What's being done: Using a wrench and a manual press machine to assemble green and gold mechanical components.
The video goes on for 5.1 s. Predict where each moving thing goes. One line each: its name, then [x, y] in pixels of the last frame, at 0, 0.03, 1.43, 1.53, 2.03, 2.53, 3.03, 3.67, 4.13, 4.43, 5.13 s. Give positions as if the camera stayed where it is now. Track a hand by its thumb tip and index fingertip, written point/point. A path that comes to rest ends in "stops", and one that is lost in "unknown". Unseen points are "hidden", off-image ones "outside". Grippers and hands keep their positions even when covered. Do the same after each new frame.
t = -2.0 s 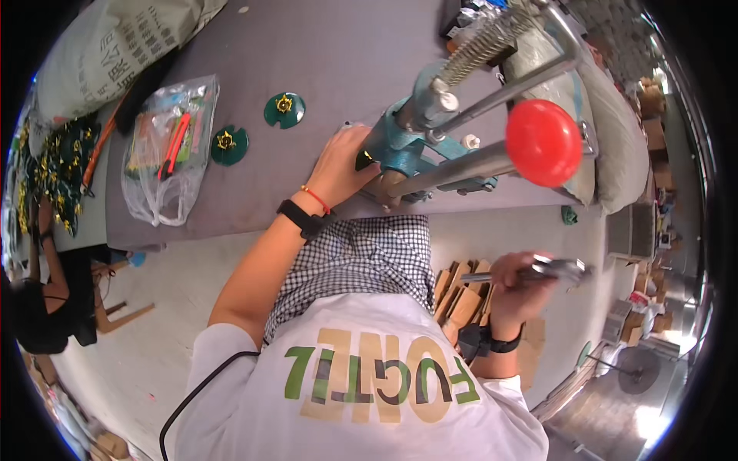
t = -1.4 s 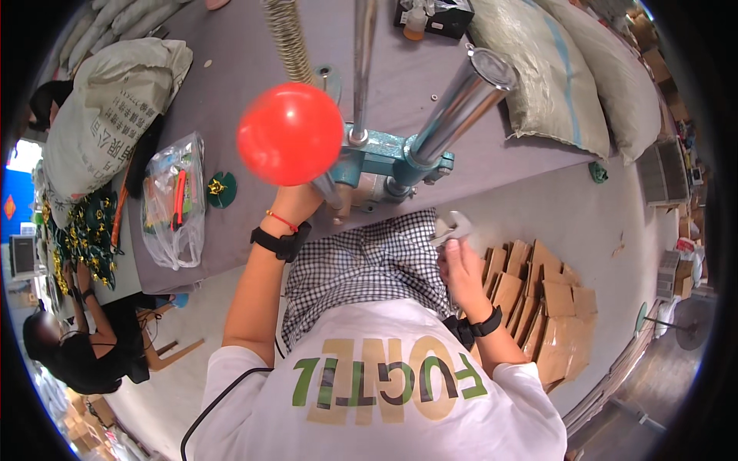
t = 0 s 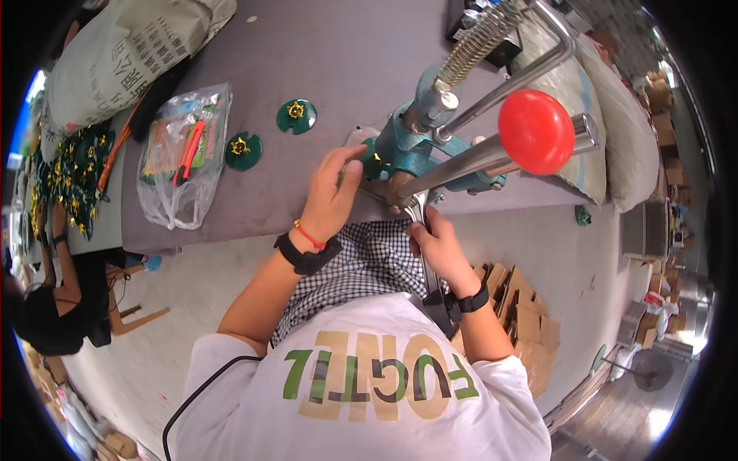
silver adjustable wrench: [424, 244] [425, 243] [409, 209] [405, 208] [423, 202] [419, 213] [424, 216] [430, 220] [432, 227] [433, 221] [434, 209]
green disc with gold fitting: [372, 159] [372, 159] [368, 161] [362, 160] [367, 167] [367, 172] [366, 171] [380, 165] [396, 160] stops
left hand: [362, 165]/[365, 151] [363, 166]/[367, 152] [371, 187]/[365, 148] [371, 183]/[372, 135] [372, 190]/[378, 139] [369, 195]/[373, 143] [372, 194]/[375, 142] [385, 194]/[382, 132] [403, 177]/[397, 143] [398, 172]/[399, 150] [402, 174]/[403, 151]
right hand: [414, 228]/[414, 226] [414, 226]/[413, 223] [400, 219]/[401, 212] [398, 218]/[401, 208] [415, 204]/[415, 195] [412, 204]/[416, 194] [412, 201]/[413, 192] [416, 216]/[414, 211] [424, 230]/[421, 227] unknown

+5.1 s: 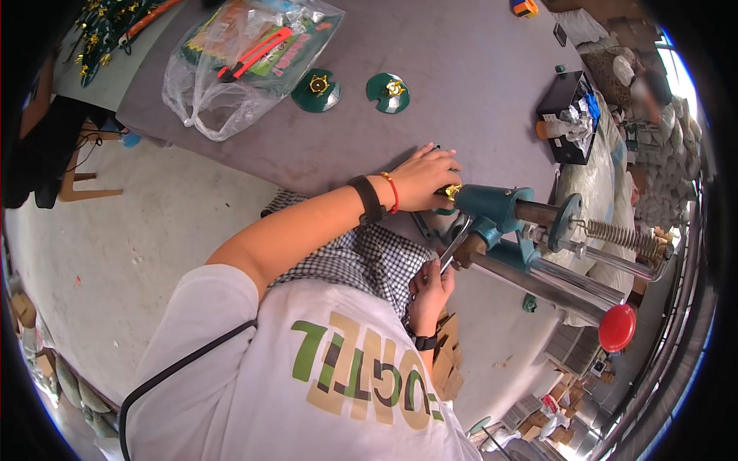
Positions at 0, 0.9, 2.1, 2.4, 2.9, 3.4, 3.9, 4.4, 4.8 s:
silver adjustable wrench: [452, 250] [457, 245] [443, 250] hidden hidden hidden [437, 272] [470, 299] hidden
right hand: [434, 263]/[434, 264] [438, 259]/[441, 247] [438, 255]/[436, 244] [441, 253]/[443, 242] [456, 255]/[454, 246] [455, 250]/[454, 241] [424, 276]/[423, 269] [451, 311]/[451, 312] [525, 271]/[527, 270]

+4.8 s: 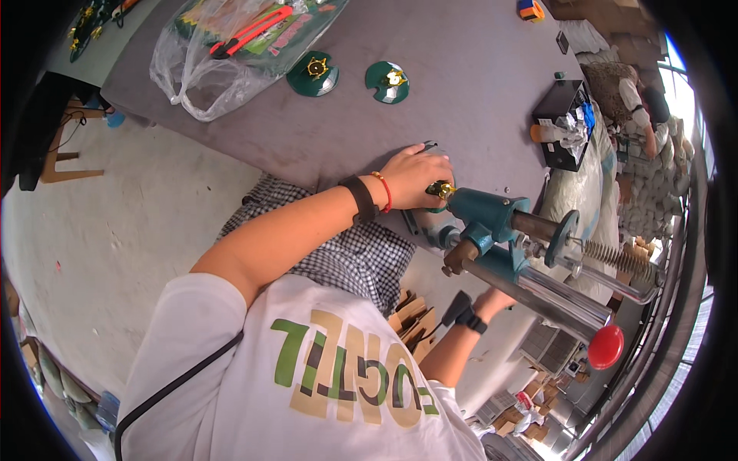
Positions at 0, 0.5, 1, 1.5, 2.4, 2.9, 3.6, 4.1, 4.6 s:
left hand: [437, 203]/[447, 186] [440, 203]/[449, 187] [440, 204]/[448, 188] [440, 207]/[447, 190] [436, 205]/[444, 187] [438, 205]/[450, 186] [435, 192]/[447, 170] [453, 208]/[467, 186] [434, 204]/[456, 190]
right hand: [511, 272]/[513, 270] [508, 261]/[545, 259] [556, 259]/[536, 253] [553, 270]/[547, 256] [545, 265]/[543, 253] [533, 261]/[536, 247] [500, 231]/[538, 236] [453, 279]/[473, 273] [439, 211]/[448, 217]

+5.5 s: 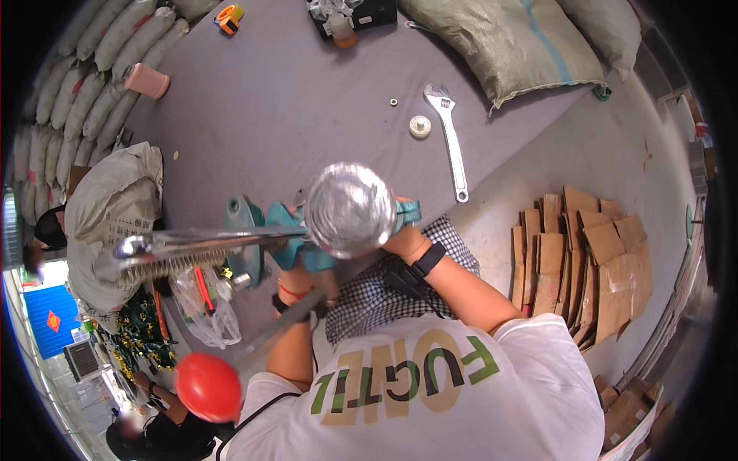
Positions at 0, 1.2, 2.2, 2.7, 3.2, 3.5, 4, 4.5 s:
green disc with gold fitting: hidden hidden hidden hidden [334, 217] [341, 213] [340, 209] [321, 240]
left hand: [295, 235]/[296, 217] [311, 236]/[291, 217] [336, 222]/[314, 196] [325, 221]/[304, 187] [345, 227]/[318, 203] [350, 220]/[334, 202] [349, 217]/[335, 201] [329, 249]/[312, 232]
right hand: [365, 218]/[374, 213] [362, 213]/[374, 211] [362, 210]/[365, 192] [385, 204]/[388, 176] [404, 207]/[412, 193] [437, 192]/[436, 177] [428, 197]/[428, 183] [416, 200]/[418, 183]

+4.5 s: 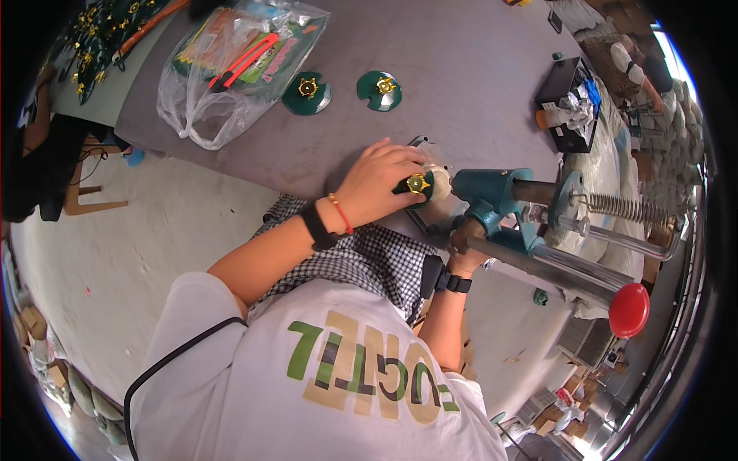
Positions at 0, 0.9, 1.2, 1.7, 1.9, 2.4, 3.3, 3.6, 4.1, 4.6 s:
green disc with gold fitting: [417, 184] [438, 183] [418, 171] [355, 147] [368, 129] [339, 119] stops
green disc with gold fitting: hidden hidden hidden hidden hidden hidden [383, 152] [429, 183] stops
left hand: [420, 199]/[425, 174] [441, 199]/[446, 174] [423, 182]/[426, 156] [344, 143]/[372, 119] [370, 143]/[374, 112] [159, 25]/[153, 21] [358, 156]/[368, 131] [425, 192]/[434, 165] [434, 193]/[433, 172] [437, 195]/[438, 172]
right hand: [451, 227]/[465, 221] [454, 220]/[462, 224] [452, 226]/[468, 217] [451, 230]/[468, 224] [454, 232]/[470, 227] [455, 240]/[469, 231] [453, 224]/[470, 219] [462, 218]/[470, 213] [473, 214]/[478, 211] [470, 216]/[475, 215]

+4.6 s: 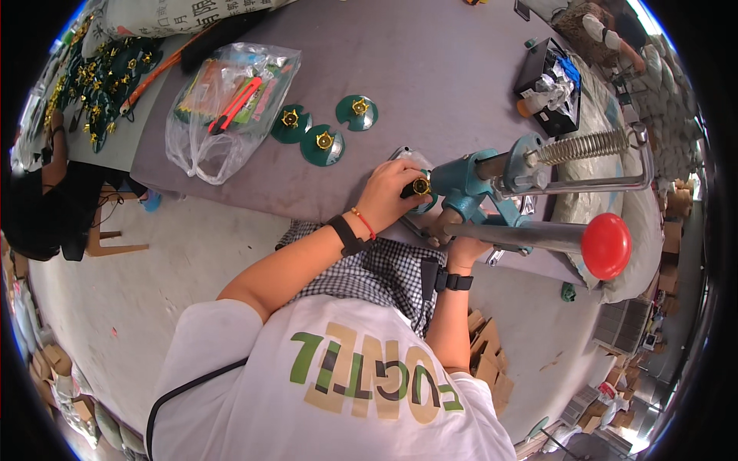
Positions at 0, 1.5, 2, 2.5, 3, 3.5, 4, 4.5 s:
green disc with gold fitting: [419, 187] [341, 192] [341, 192] [345, 193] [341, 193] [342, 192] [372, 199] [420, 192]
left hand: [426, 199]/[422, 178] [340, 202]/[338, 184] [341, 206]/[341, 196] [348, 207]/[341, 200] [341, 207]/[336, 200] [340, 203]/[333, 196] [372, 208]/[369, 190] [423, 201]/[427, 179]
right hand: [465, 216]/[470, 214] [454, 228]/[454, 223] [449, 222]/[450, 218] [444, 226]/[445, 223] [443, 226]/[446, 224] [457, 218]/[463, 220] [458, 219]/[471, 213] [458, 220]/[466, 218]

